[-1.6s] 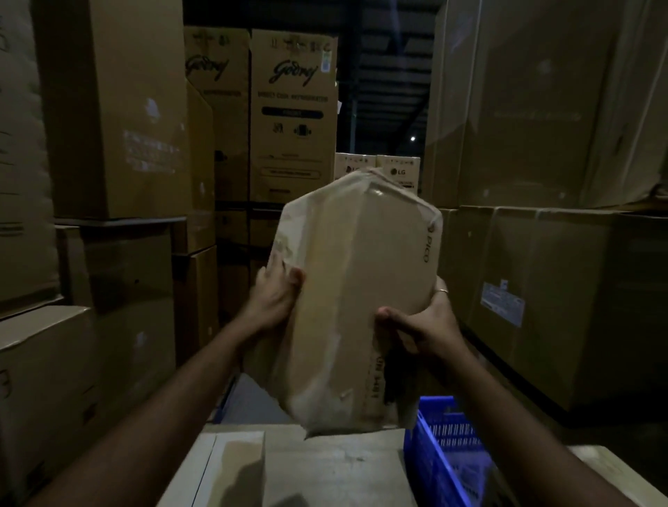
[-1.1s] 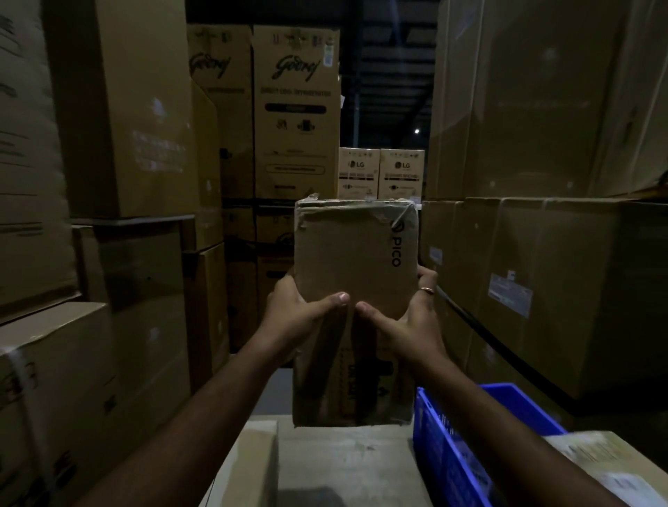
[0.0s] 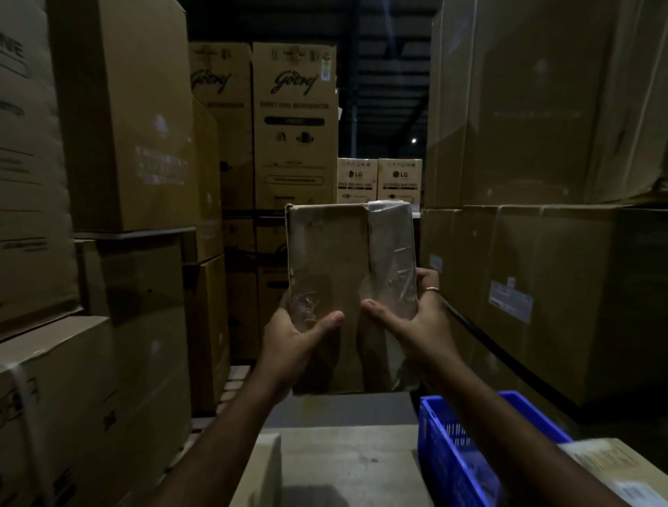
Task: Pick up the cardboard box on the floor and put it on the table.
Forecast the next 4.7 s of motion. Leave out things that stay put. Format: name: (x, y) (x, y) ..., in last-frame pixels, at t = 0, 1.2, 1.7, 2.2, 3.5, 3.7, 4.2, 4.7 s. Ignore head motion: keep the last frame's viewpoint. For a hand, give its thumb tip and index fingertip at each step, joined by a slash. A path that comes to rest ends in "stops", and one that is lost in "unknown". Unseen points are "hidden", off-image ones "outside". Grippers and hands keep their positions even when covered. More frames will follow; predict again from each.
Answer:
cardboard box with torn white patches: (352, 298) (353, 299) (355, 293) (366, 272) (371, 318) (365, 357) (354, 499) outside
left hand: (342, 319)/(320, 297) (391, 313)/(287, 237) (285, 277)/(248, 239) (290, 263)/(250, 232) (355, 324)/(326, 285) (360, 371)/(340, 310) outside/(365, 485) outside
right hand: (362, 306)/(400, 269) (398, 327)/(379, 290) (443, 296)/(453, 255) (450, 286)/(468, 243) (378, 329)/(418, 309) (385, 382)/(392, 372) outside outside

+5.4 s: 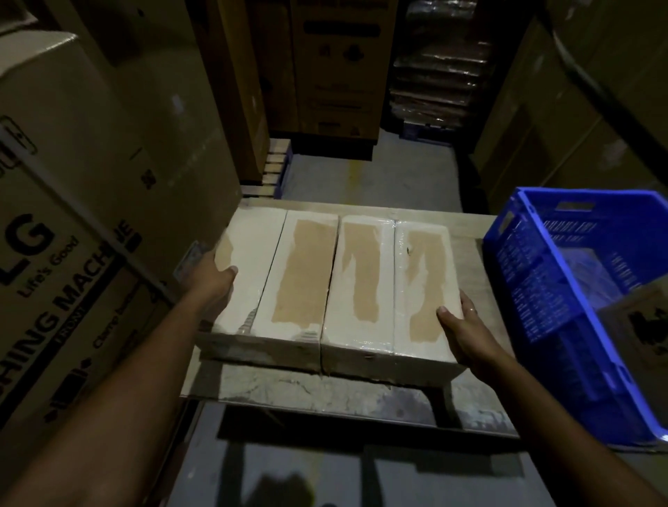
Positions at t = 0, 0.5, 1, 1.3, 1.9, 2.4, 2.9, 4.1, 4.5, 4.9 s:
left hand: (235, 267)/(219, 255) (315, 249)/(303, 231) outside outside outside outside unknown
right hand: (437, 307)/(450, 284) (509, 313)/(505, 301) outside outside outside outside unknown

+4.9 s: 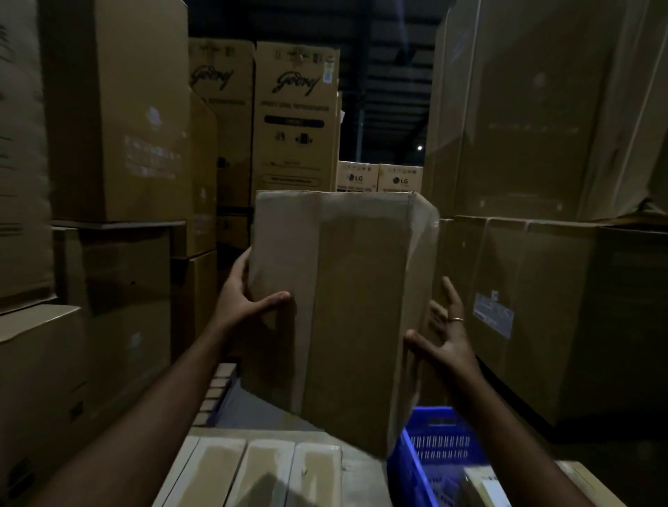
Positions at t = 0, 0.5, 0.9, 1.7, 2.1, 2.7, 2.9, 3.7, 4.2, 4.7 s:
white and brown cardboard box: (339, 314) (368, 329) (359, 320) (359, 301) (360, 292) (367, 306) (369, 302) (363, 312) (357, 323) (354, 313)
left hand: (302, 292)/(257, 244) (366, 337)/(331, 310) (349, 322)/(308, 281) unknown
right hand: (390, 338)/(424, 282) (379, 321)/(419, 291) (367, 317)/(414, 295) unknown

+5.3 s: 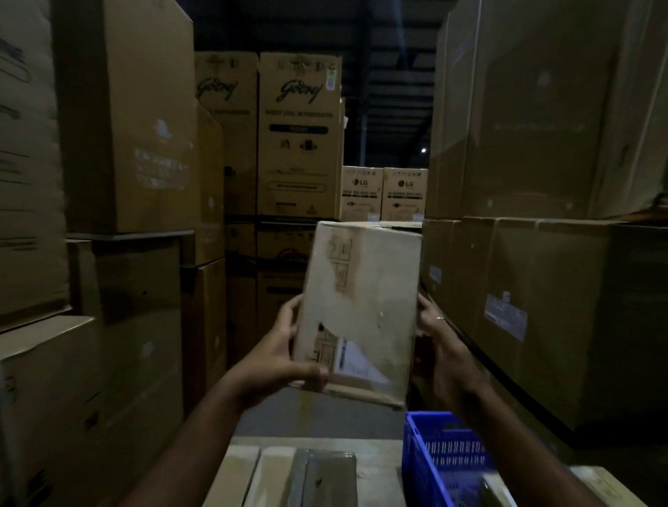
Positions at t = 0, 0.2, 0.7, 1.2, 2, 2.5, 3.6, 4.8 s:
white and brown cardboard box: (360, 314) (364, 325) (364, 326) (352, 330) (370, 306) (380, 294) (348, 354) (170, 473)
left hand: (332, 372)/(309, 289) (355, 342)/(316, 306) (351, 320)/(319, 290) (387, 331)/(287, 275) unknown
right hand: (412, 319)/(404, 295) (380, 315)/(416, 294) (368, 321)/(416, 297) (400, 319)/(405, 313) unknown

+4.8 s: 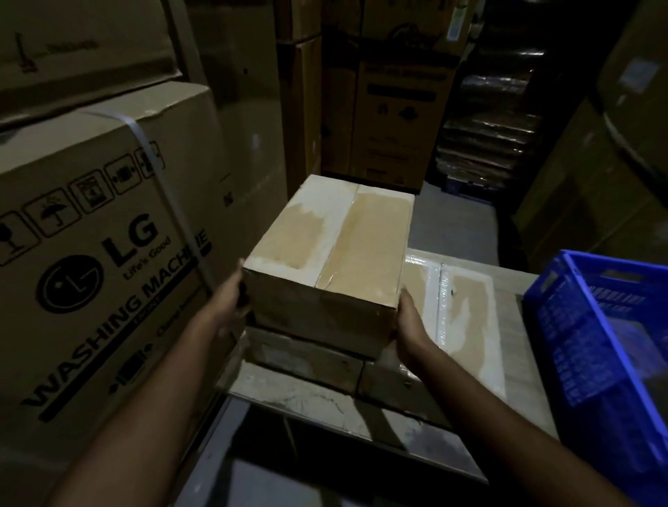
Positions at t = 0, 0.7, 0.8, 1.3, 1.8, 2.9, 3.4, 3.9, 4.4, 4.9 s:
white and brown cardboard box: (332, 261) (316, 256) (528, 222) stops
left hand: (245, 259)/(262, 274) (241, 283)/(264, 289) (227, 258)/(249, 265) (542, 169)/(549, 169) unknown
right hand: (396, 284)/(380, 292) (385, 284)/(360, 288) (401, 273)/(392, 267) outside unknown

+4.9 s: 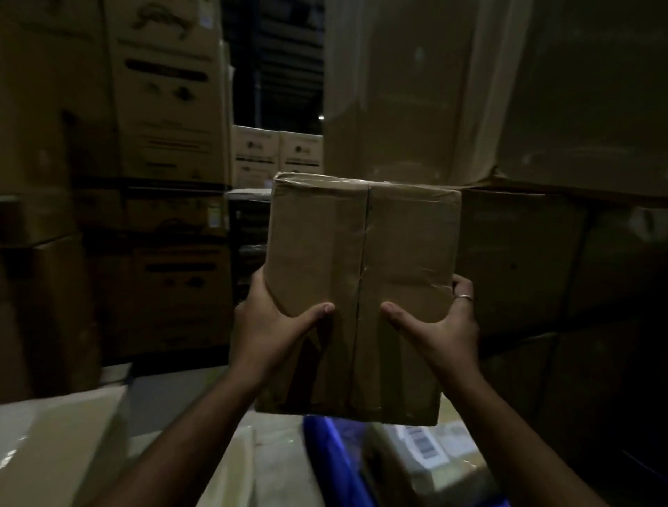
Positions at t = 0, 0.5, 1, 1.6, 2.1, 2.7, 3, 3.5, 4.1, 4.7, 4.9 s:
brown cardboard box with clear tape: (360, 300) (238, 300) (248, 296) (246, 283) (253, 297) (229, 287) (229, 279) (250, 293) (249, 295) (244, 273) (270, 277)
left hand: (331, 306)/(278, 258) (201, 306)/(143, 271) (218, 298)/(159, 267) (194, 257)/(175, 222) (242, 292)/(208, 258) (271, 278)/(150, 237) (261, 278)/(123, 220) (180, 262)/(160, 238) (201, 275)/(168, 237) (185, 236)/(137, 204) (240, 246)/(225, 236)
right hand: (384, 308)/(436, 273) (258, 302)/(326, 263) (265, 295)/(324, 264) (278, 301)/(310, 267) (248, 301)/(299, 262) (262, 289)/(284, 264) (232, 317)/(262, 255) (281, 279)/(323, 243) (276, 288)/(328, 255) (306, 274)/(336, 228) (264, 277)/(326, 241)

